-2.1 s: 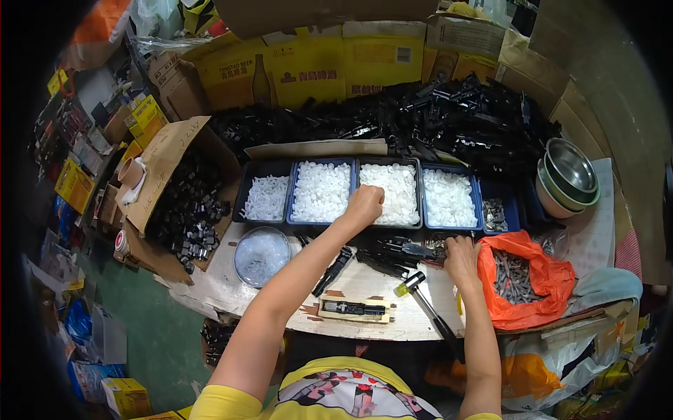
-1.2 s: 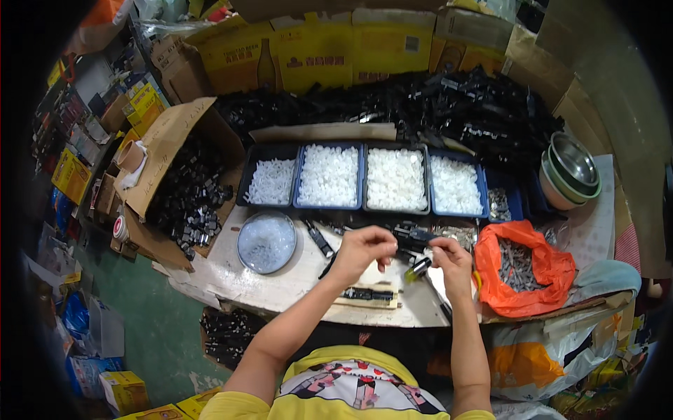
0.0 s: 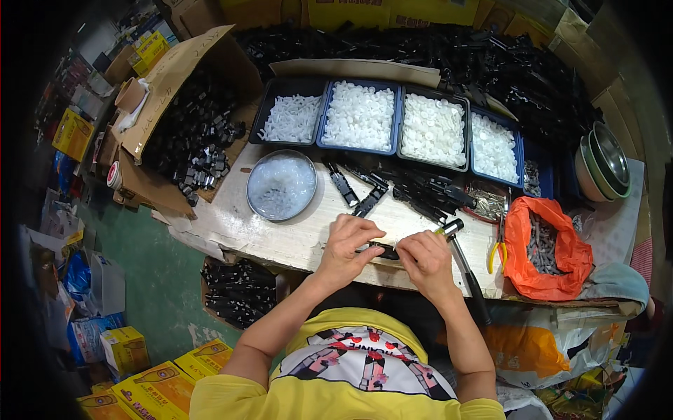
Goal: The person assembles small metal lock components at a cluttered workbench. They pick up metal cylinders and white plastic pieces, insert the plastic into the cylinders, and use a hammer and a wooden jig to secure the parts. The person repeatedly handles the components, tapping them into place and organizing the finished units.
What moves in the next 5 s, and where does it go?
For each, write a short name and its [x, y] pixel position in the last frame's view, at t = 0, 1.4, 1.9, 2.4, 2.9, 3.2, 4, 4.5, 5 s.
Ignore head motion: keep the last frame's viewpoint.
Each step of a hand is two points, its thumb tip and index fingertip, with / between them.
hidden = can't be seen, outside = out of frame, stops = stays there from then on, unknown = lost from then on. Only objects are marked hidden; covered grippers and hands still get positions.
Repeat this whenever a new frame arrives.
small white plastic gear: hidden hidden hidden [450, 176] [392, 241] [392, 247] [395, 252] [398, 244] [384, 247]
left hand: [379, 251]/[382, 235] [492, 169]/[494, 157] [486, 159]/[484, 155] [451, 170]/[454, 167] [384, 240]/[392, 234] [383, 245]/[388, 238] [386, 250]/[392, 245] [388, 249]/[390, 242] [377, 256]/[379, 252]
right hand: [401, 251]/[401, 248] [484, 207]/[486, 198] [480, 203]/[477, 196] [488, 206]/[487, 198] [409, 242]/[411, 239] [404, 245]/[405, 242] [406, 251]/[402, 244] [406, 254]/[407, 248] [395, 256]/[396, 256]

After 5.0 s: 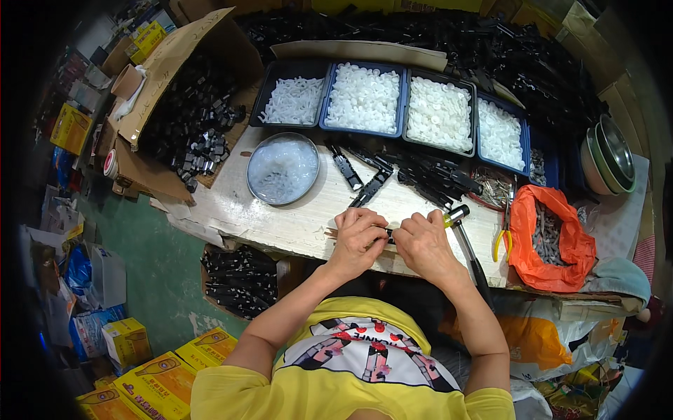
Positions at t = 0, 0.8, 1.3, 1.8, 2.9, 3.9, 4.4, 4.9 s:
grey metal strip: hidden hidden hidden hidden [520, 215] [377, 226] [421, 238] [415, 241]
thin white plastic piece: hidden hidden hidden [292, 78] [254, 174] [368, 219] [381, 218] [390, 232]
left hand: [382, 242]/[384, 237] [389, 243]/[391, 236] [338, 142]/[333, 135] [296, 80]/[295, 74] [257, 179]/[253, 169] [362, 221]/[366, 217] [383, 228]/[384, 220] [389, 242]/[391, 228]
right hand: [400, 242]/[401, 241] [548, 241]/[552, 236] [539, 238]/[542, 239] [556, 229]/[554, 230] [517, 225]/[519, 213] [398, 242]/[391, 228] [434, 241]/[433, 240] [428, 242]/[429, 244]

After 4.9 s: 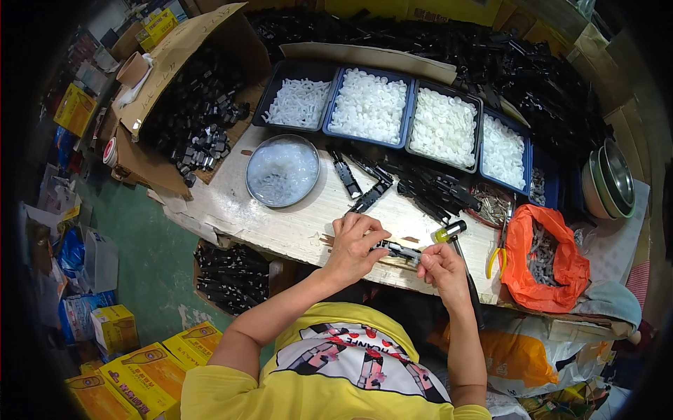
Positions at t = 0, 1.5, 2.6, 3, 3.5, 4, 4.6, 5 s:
yellow-faced mallet: [463, 264] [463, 264] [465, 261] [465, 261] [464, 261] [463, 260] [450, 283] [437, 283]
black lock cover plate: [346, 175] [350, 171] [397, 251] [395, 249] [396, 250] [394, 249] [378, 248] [378, 248]
left hand: [384, 253]/[387, 239] [384, 255]/[386, 251] [360, 250]/[379, 235] [352, 250]/[376, 235] [356, 252]/[378, 238] [359, 252]/[386, 244] [365, 255]/[385, 249] [365, 253]/[389, 247]
right hand: [423, 255]/[423, 257] [364, 188]/[367, 184] [460, 254]/[459, 253] [459, 258]/[458, 256] [457, 259]/[457, 257] [460, 260]/[463, 250] [440, 276]/[444, 263] [423, 274]/[431, 271]

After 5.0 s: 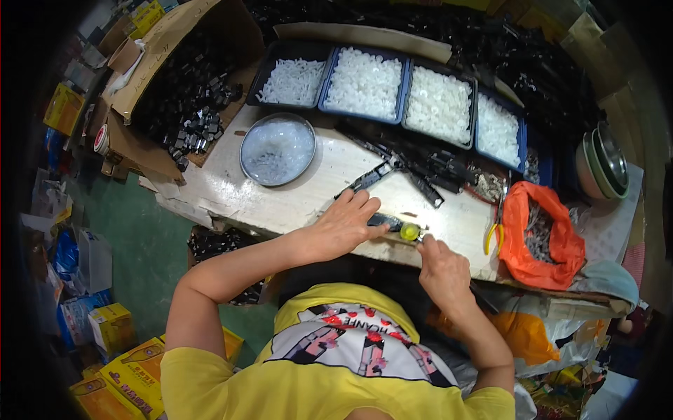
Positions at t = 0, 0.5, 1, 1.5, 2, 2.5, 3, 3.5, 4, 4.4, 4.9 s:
yellow-faced mallet: [436, 257] [419, 236] [400, 224] [468, 249] stops
yellow-handled pliers: [495, 227] [495, 227] [495, 227] [495, 227] [499, 225] [411, 246] [404, 257] [407, 245] [496, 230] stops
black lock housing: [386, 225] [386, 225] [386, 225] [399, 229] [366, 213] [361, 233] [351, 259] [251, 257] hidden hidden hidden
black lock cover plate: [386, 220] [386, 220] [386, 220] [407, 227] [374, 212] [362, 230] [341, 260] [243, 259] hidden hidden hidden
left hand: [362, 230]/[386, 224] [355, 224]/[375, 194] [351, 233]/[342, 196] [389, 234]/[409, 213] [374, 191]/[378, 180] [380, 231]/[382, 217] [374, 243]/[380, 241] [279, 259]/[279, 252] [244, 248]/[236, 237] [198, 198]/[190, 189] [229, 137]/[220, 123]
right hand: [422, 250]/[430, 247] [405, 230]/[411, 229] [384, 213]/[393, 215] [464, 239]/[467, 231] [493, 232]/[499, 232] [404, 256]/[415, 250] [401, 265]/[409, 260] [409, 255]/[418, 251] [490, 233]/[497, 235] [442, 193]/[443, 187] [369, 154]/[366, 148]

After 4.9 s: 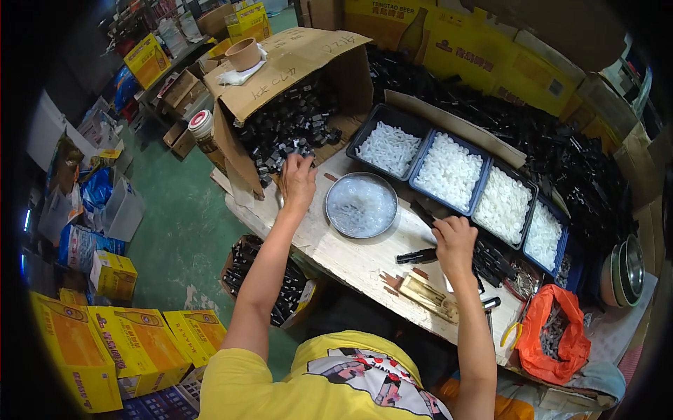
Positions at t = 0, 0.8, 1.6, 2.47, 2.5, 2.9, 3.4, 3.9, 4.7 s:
black lock housing: [430, 220] [426, 291] [427, 293] [433, 294] [433, 294] [446, 299] stops
small metal latch block: [306, 156] [306, 210] [312, 236] [414, 281] stops
white plastic wheel: hidden hidden hidden hidden hidden hidden hidden [445, 166] [439, 296]
left hand: [316, 174]/[312, 158] [309, 222]/[311, 213] [315, 243]/[311, 232] [414, 281]/[410, 279] [414, 282]/[411, 279] [421, 265]/[419, 258] [442, 178]/[439, 168] [445, 174]/[445, 168] [437, 300]/[445, 282]
right hand: [437, 233]/[437, 228] [439, 311]/[431, 299] [439, 306]/[427, 296] [434, 302]/[432, 288] [435, 302]/[432, 288] [506, 300]/[513, 295] [519, 309]/[529, 301] [519, 282]/[519, 280] [455, 293]/[458, 292]

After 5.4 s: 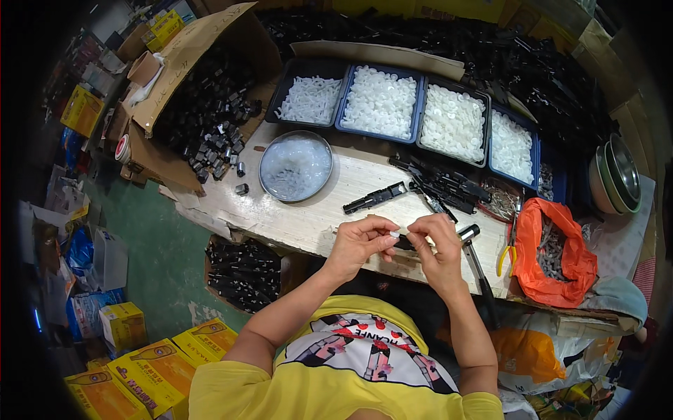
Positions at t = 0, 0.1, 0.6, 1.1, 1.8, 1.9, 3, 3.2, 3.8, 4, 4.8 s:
white plastic wheel: [394, 235] [395, 233] [379, 234] hidden hidden hidden hidden hidden hidden hidden hidden
white plastic wheel: hidden hidden hidden hidden hidden hidden [415, 233] [411, 236] [396, 237] [396, 236] hidden
thin metal pin: hidden hidden hidden hidden hidden hidden [423, 232] [417, 232] [398, 237] [399, 235] hidden
left hand: [392, 242]/[396, 227] [391, 241]/[395, 227] [379, 234]/[383, 220] [382, 239]/[383, 224] [431, 132]/[429, 127] [425, 131]/[426, 127] [410, 231]/[414, 227] [404, 236]/[408, 231] [391, 237]/[397, 232] [384, 240]/[392, 232] [401, 240]/[404, 229]
right hand: [408, 236]/[412, 231] [403, 237]/[407, 232] [398, 236]/[399, 234] [404, 235]/[404, 230] [498, 207]/[497, 201] [500, 208]/[496, 202] [430, 227]/[433, 227] [422, 228]/[425, 227] [403, 241]/[405, 236] [403, 244]/[403, 240] [471, 223]/[472, 217]

